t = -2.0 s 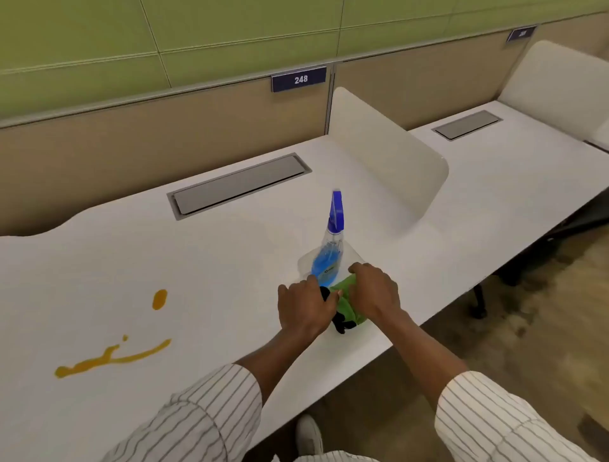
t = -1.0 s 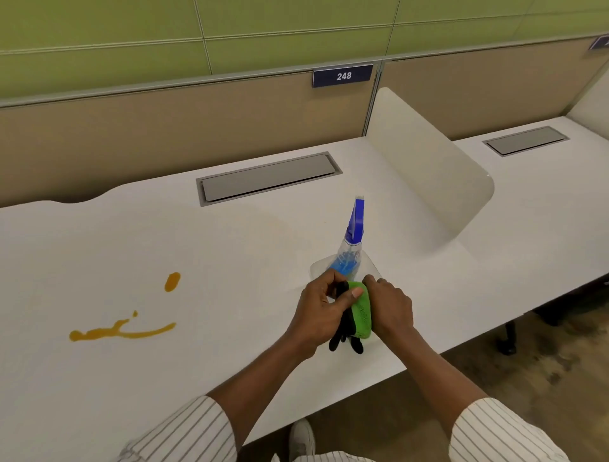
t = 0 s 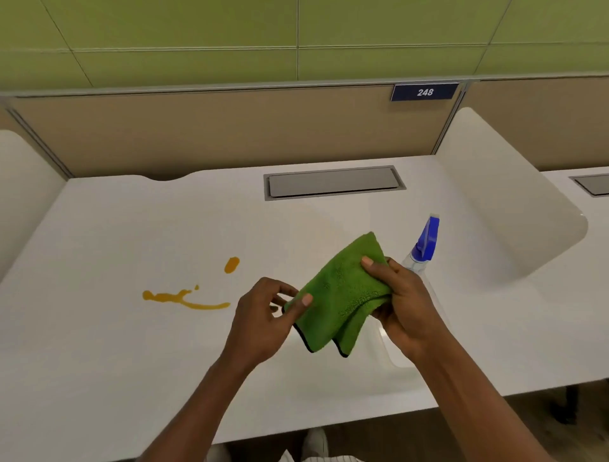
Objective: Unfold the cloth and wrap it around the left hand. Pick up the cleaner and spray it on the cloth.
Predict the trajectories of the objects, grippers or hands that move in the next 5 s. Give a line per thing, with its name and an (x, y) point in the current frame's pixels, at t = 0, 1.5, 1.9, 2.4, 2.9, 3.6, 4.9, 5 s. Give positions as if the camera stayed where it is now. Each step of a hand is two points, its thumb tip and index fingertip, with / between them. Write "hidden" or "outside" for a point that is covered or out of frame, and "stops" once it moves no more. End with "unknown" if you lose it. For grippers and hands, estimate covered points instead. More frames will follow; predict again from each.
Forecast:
green cloth with black trim: (340, 296) (251, 313) (268, 324) (273, 315) (268, 313) (234, 304) (214, 306) (214, 305)
blue cleaner spray bottle: (416, 260) (416, 260) (416, 260) (416, 260) (405, 270) (344, 308) (308, 346) (311, 345)
left hand: (306, 295)/(297, 295) (177, 220)/(247, 234) (197, 252)/(239, 311) (196, 251)/(242, 296) (186, 252)/(240, 297) (145, 251)/(201, 286) (169, 255)/(181, 289) (172, 255)/(182, 289)
right hand: (362, 261)/(356, 260) (289, 232)/(285, 227) (284, 266)/(296, 256) (388, 265)/(399, 276) (389, 244)/(414, 234) (312, 277)/(312, 267) (248, 330)/(258, 319) (249, 323)/(265, 316)

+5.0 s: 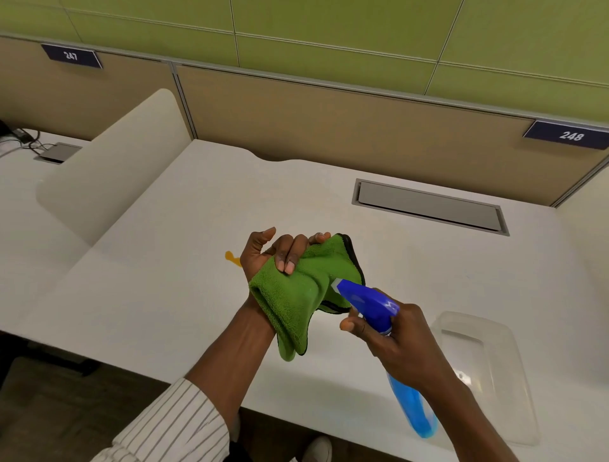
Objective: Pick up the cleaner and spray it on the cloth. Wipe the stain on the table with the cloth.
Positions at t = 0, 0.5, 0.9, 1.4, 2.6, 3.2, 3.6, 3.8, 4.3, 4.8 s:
green cloth with black trim: (305, 288) (304, 285) (307, 289) (308, 300) (310, 304) (272, 311) (305, 278) (318, 255) (300, 295) (308, 288)
blue cleaner spray bottle: (397, 362) (403, 356) (401, 335) (423, 269) (421, 259) stops
left hand: (284, 230)/(284, 263) (282, 227)/(283, 260) (282, 233)/(285, 263) (285, 245)/(284, 276) (295, 253)/(288, 281) (270, 243)/(256, 263) (223, 267)/(219, 267) (222, 299)/(214, 276) (224, 310)/(208, 276) (224, 310)/(207, 274)
right hand: (344, 317)/(354, 316) (351, 313)/(362, 313) (366, 294)/(368, 289) (419, 244)/(419, 235) (419, 265)/(447, 267) (293, 297)/(293, 292) (316, 266)/(322, 261) (316, 254)/(328, 257) (266, 317)/(272, 285) (284, 321)/(278, 286)

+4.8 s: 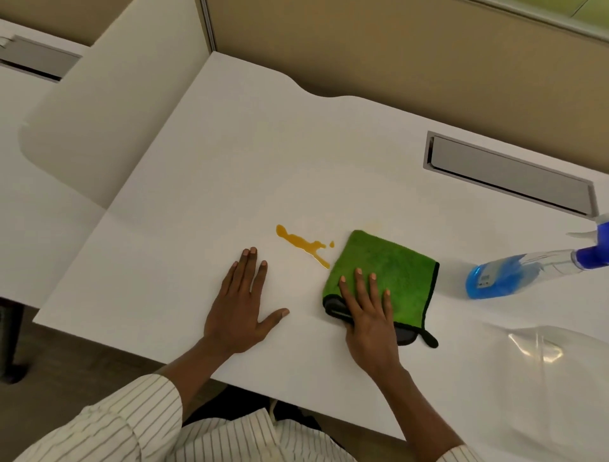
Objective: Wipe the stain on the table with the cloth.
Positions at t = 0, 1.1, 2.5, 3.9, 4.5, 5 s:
green cloth with black trim: (383, 284) (386, 242) (346, 242) (321, 231) (305, 220) (314, 213)
right hand: (352, 318)/(347, 278) (360, 271)/(352, 235) (330, 281)/(313, 242) (326, 273)/(295, 247) (316, 260)/(282, 245) (308, 255)/(282, 230)

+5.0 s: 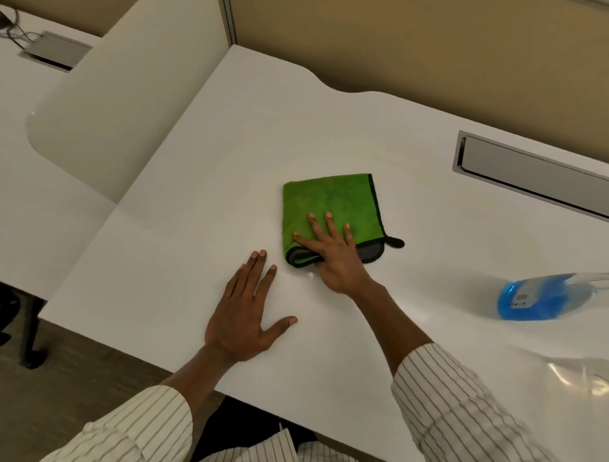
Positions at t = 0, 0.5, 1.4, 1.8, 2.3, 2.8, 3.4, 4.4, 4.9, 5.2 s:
green cloth with black trim: (332, 216) (412, 223) (433, 254) (346, 240) (326, 214) (316, 151) (439, 209) (340, 217) (362, 279) (409, 307)
right hand: (322, 262)/(296, 233) (391, 263)/(375, 225) (406, 288)/(395, 250) (344, 293)/(316, 261) (314, 258)/(292, 228) (306, 185)/(285, 162) (396, 226)/(401, 195) (317, 257)/(303, 224) (342, 331)/(324, 286) (390, 360)/(371, 305)

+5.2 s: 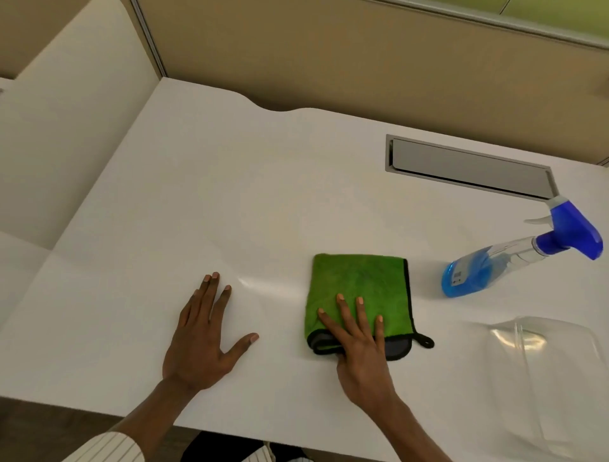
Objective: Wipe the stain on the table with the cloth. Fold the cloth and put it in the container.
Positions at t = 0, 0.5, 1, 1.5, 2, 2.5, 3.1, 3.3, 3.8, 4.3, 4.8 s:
green cloth with black trim: (360, 302) (324, 324) (355, 278) (292, 356) (355, 320) (328, 320) (348, 292) (360, 304) (493, 368) outside (569, 419)
left hand: (254, 331)/(225, 283) (252, 331)/(226, 284) (251, 332)/(224, 284) (263, 345)/(231, 288) (304, 303)/(317, 303) (287, 311)/(296, 280) (280, 251)/(300, 243) (297, 266)/(316, 261) (441, 301)/(453, 326) (571, 402)/(562, 400) (551, 404)/(535, 398)
right hand: (350, 356)/(324, 307) (321, 388)/(288, 343) (326, 321)/(314, 281) (320, 366)/(299, 334) (401, 291)/(368, 278) (364, 340)/(360, 307) (417, 322)/(405, 293) (431, 344)/(416, 307) outside/(577, 357) outside outside

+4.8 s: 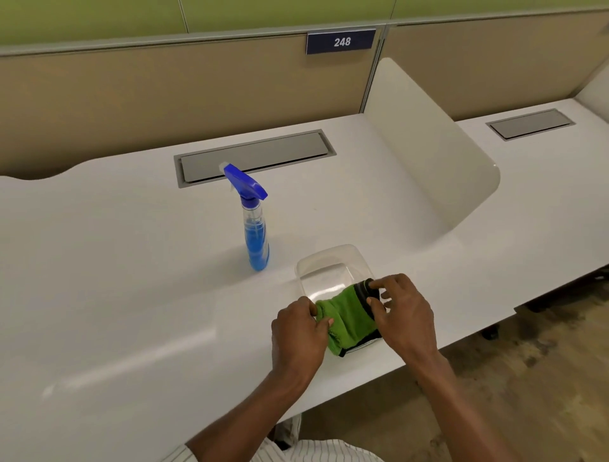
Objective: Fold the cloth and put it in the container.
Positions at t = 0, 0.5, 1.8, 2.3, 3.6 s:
blue cleaner spray bottle: (253, 222) (253, 222) (325, 208) (339, 243) (338, 253)
left hand: (328, 314)/(316, 316) (332, 311)/(303, 312) (336, 313)/(310, 322) (336, 312)/(310, 323) (333, 313)/(306, 335)
right hand: (372, 300)/(374, 286) (342, 276)/(343, 265) (317, 207)/(345, 180) (328, 240)/(353, 226) (331, 269)/(360, 258)

